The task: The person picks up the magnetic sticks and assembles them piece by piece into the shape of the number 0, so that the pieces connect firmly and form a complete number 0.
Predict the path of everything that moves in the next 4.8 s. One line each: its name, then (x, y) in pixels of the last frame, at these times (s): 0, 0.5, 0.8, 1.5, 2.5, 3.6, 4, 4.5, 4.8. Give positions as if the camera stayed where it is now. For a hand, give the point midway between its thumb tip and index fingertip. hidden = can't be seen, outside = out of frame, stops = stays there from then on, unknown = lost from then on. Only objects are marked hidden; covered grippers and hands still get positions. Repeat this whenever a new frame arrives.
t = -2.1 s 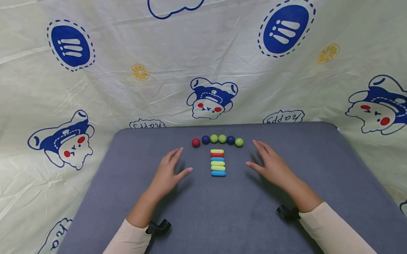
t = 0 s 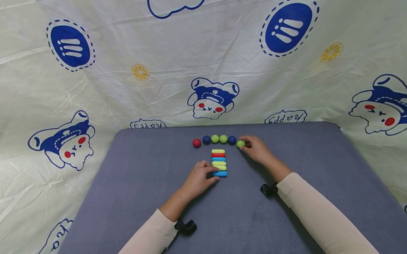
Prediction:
green magnetic ball: (241, 145) (243, 151) (242, 162) (238, 173) (233, 176) stops
left hand: (226, 174) (226, 172) (225, 173) (227, 175) (227, 175) (226, 175) (222, 167) (202, 148) (201, 143)
right hand: (246, 143) (248, 150) (247, 160) (243, 171) (239, 174) stops

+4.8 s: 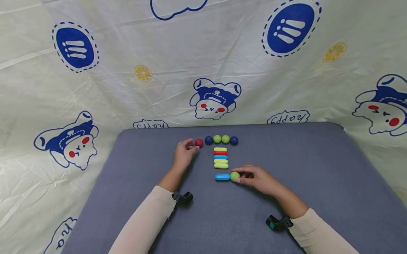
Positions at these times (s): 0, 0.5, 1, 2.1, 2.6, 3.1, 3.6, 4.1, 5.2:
red magnetic ball: (199, 143) (199, 143) (198, 150) (206, 172) (210, 175) stops
left hand: (203, 143) (207, 141) (207, 148) (213, 171) (218, 174) (218, 174) (218, 174) (218, 169) (226, 166)

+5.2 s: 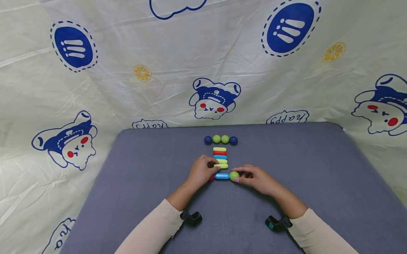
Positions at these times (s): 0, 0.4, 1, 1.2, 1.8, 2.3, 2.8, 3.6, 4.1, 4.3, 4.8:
yellow magnetic stick: (221, 166) (222, 167) (208, 163) (204, 166) (199, 179) (205, 182) (208, 184) stops
left hand: (226, 165) (226, 167) (215, 163) (210, 166) (204, 180) (211, 183) (216, 177) (218, 173) stops

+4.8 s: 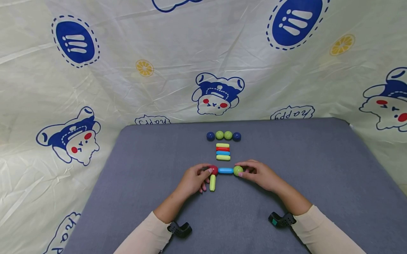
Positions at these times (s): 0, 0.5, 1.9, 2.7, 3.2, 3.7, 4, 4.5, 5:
dark blue magnetic ball: (211, 136) (211, 136) (211, 136) (206, 144) (203, 152) (201, 162) (201, 167) (201, 177) (204, 190)
left hand: (220, 168) (215, 157) (219, 135) (215, 143) (213, 152) (211, 161) (210, 166) (211, 176) (214, 189)

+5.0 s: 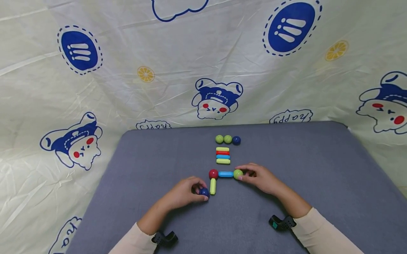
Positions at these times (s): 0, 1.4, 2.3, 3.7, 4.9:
dark blue magnetic ball: (204, 193) (209, 198) (211, 195) stops
left hand: (214, 192) (225, 198) (227, 193) (224, 195) (219, 160)

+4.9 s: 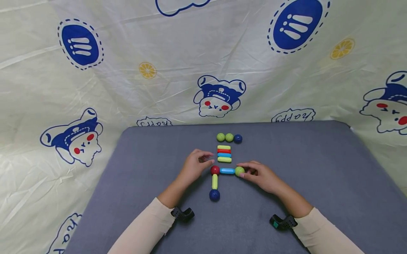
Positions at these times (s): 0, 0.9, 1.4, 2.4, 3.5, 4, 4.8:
green magnetic ball: (240, 171) (240, 172) (240, 172) (240, 171) (241, 165) stops
light blue magnetic stick: (228, 171) (228, 171) (228, 171) (228, 171) (229, 164) stops
red magnetic ball: (215, 170) (215, 170) (215, 170) (215, 170) (217, 163) stops
yellow magnetic stick: (215, 182) (215, 182) (215, 182) (215, 182) (216, 173) stops
dark blue magnetic ball: (214, 195) (214, 195) (214, 195) (214, 195) (215, 186) stops
yellow magnetic stick: (225, 159) (224, 160) (224, 160) (207, 158) (207, 195) (214, 199) (216, 198)
left hand: (220, 158) (230, 159) (230, 160) (215, 159) (216, 196) (222, 201) (224, 198)
right hand: (245, 169) (245, 169) (245, 169) (245, 169) (246, 163) stops

